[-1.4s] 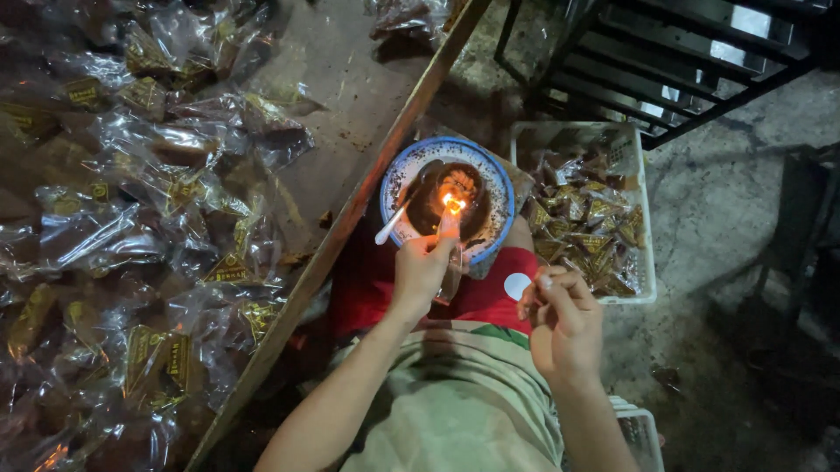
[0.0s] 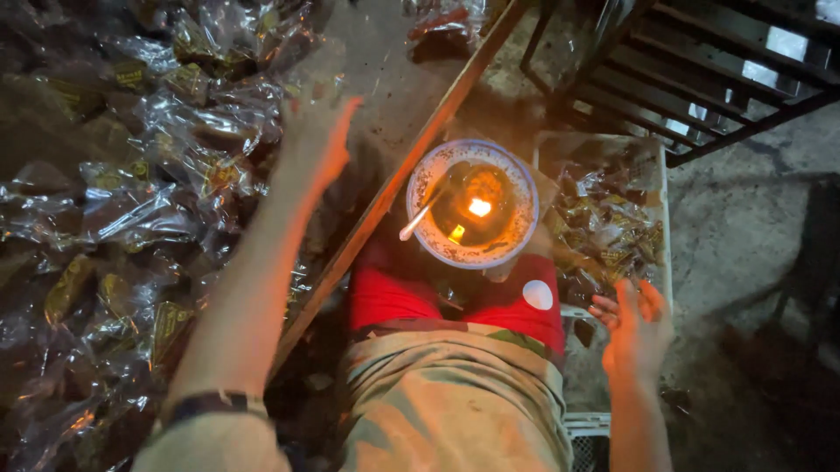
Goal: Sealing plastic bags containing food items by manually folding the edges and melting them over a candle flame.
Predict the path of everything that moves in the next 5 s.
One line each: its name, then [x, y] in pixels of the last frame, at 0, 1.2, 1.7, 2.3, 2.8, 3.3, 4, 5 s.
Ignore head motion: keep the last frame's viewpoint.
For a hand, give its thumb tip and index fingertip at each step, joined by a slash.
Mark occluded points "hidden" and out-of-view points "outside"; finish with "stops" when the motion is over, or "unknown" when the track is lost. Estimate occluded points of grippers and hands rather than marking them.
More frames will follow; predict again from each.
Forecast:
clear plastic food bag with yellow label: hidden [466, 349] [480, 319] [464, 293] [456, 297] [449, 302] [462, 312] [474, 300]
left hand: [326, 146]/[360, 109] [477, 315]/[499, 334] [474, 327]/[476, 293] [476, 314]/[466, 287] [444, 280]/[450, 261] [445, 305]/[457, 269] [450, 294]/[458, 285] [470, 300]/[469, 287]
right hand: [619, 282]/[636, 281] [492, 323]/[496, 341] [505, 309]/[501, 316] [507, 298]/[509, 290] [508, 305]/[506, 306] [477, 311]/[485, 301] [491, 308]/[486, 310] [483, 321]/[489, 302]

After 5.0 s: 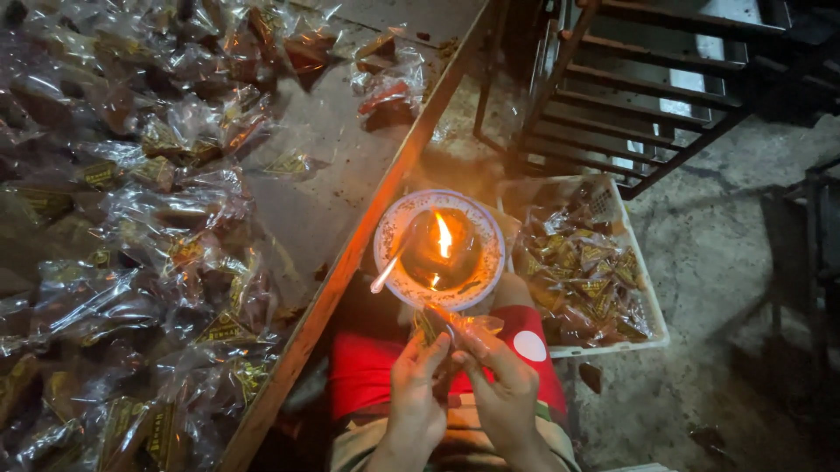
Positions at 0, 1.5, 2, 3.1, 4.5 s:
clear plastic food bag with yellow label: [449, 333] [449, 333] [449, 328] [466, 326] [452, 345]
left hand: [445, 333]/[444, 322] [430, 331]/[426, 322] [416, 318]/[416, 312] [462, 326]/[457, 308] [464, 361]/[468, 326]
right hand: [461, 353]/[464, 331] [479, 333]/[483, 306] [497, 321]/[494, 305] [496, 307]/[479, 305] [465, 346]/[462, 334]

